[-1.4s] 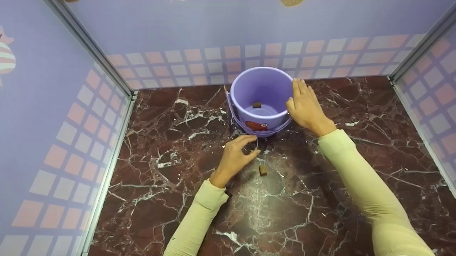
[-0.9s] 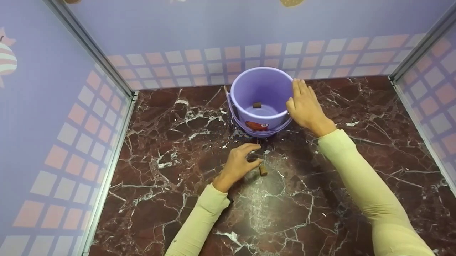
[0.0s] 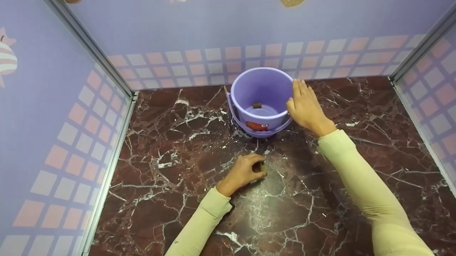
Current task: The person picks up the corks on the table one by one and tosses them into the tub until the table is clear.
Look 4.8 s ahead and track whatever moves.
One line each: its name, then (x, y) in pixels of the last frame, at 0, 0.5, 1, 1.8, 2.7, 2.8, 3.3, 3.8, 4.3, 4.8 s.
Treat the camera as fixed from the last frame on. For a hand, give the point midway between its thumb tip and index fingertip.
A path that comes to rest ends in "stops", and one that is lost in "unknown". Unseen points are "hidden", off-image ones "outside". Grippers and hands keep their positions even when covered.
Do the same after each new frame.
small brown cork: (263, 169) (263, 170) (263, 170) (262, 165) (257, 149) (256, 147) (255, 133) (256, 125) (257, 114) (259, 105)
left hand: (263, 163) (262, 166) (262, 165) (260, 161) (254, 144) (254, 142) (253, 129) (253, 121) (255, 109) (257, 102)

